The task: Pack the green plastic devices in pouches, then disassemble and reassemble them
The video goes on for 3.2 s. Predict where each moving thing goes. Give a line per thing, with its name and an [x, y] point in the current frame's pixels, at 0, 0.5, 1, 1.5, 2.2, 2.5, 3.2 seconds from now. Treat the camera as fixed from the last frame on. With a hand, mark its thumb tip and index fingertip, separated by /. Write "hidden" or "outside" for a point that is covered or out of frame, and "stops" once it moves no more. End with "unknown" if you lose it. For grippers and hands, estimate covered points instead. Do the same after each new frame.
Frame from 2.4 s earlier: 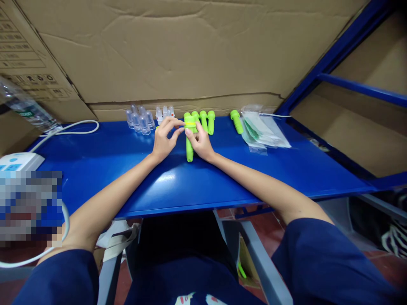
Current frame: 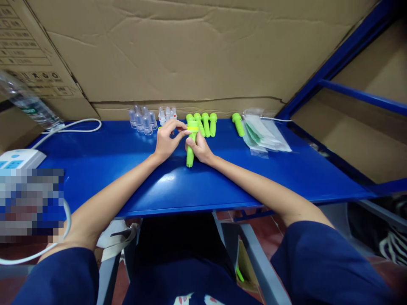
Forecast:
green toy microphone with yellow ring: [191, 143] [186, 142] [190, 142] [193, 137] [204, 125] [225, 119] [222, 125]
left hand: [193, 131]/[186, 131] [192, 131]/[186, 127] [192, 131]/[186, 130] [190, 129]/[180, 124] [168, 120]/[166, 119] [164, 126]/[167, 122] [169, 135]/[170, 134]

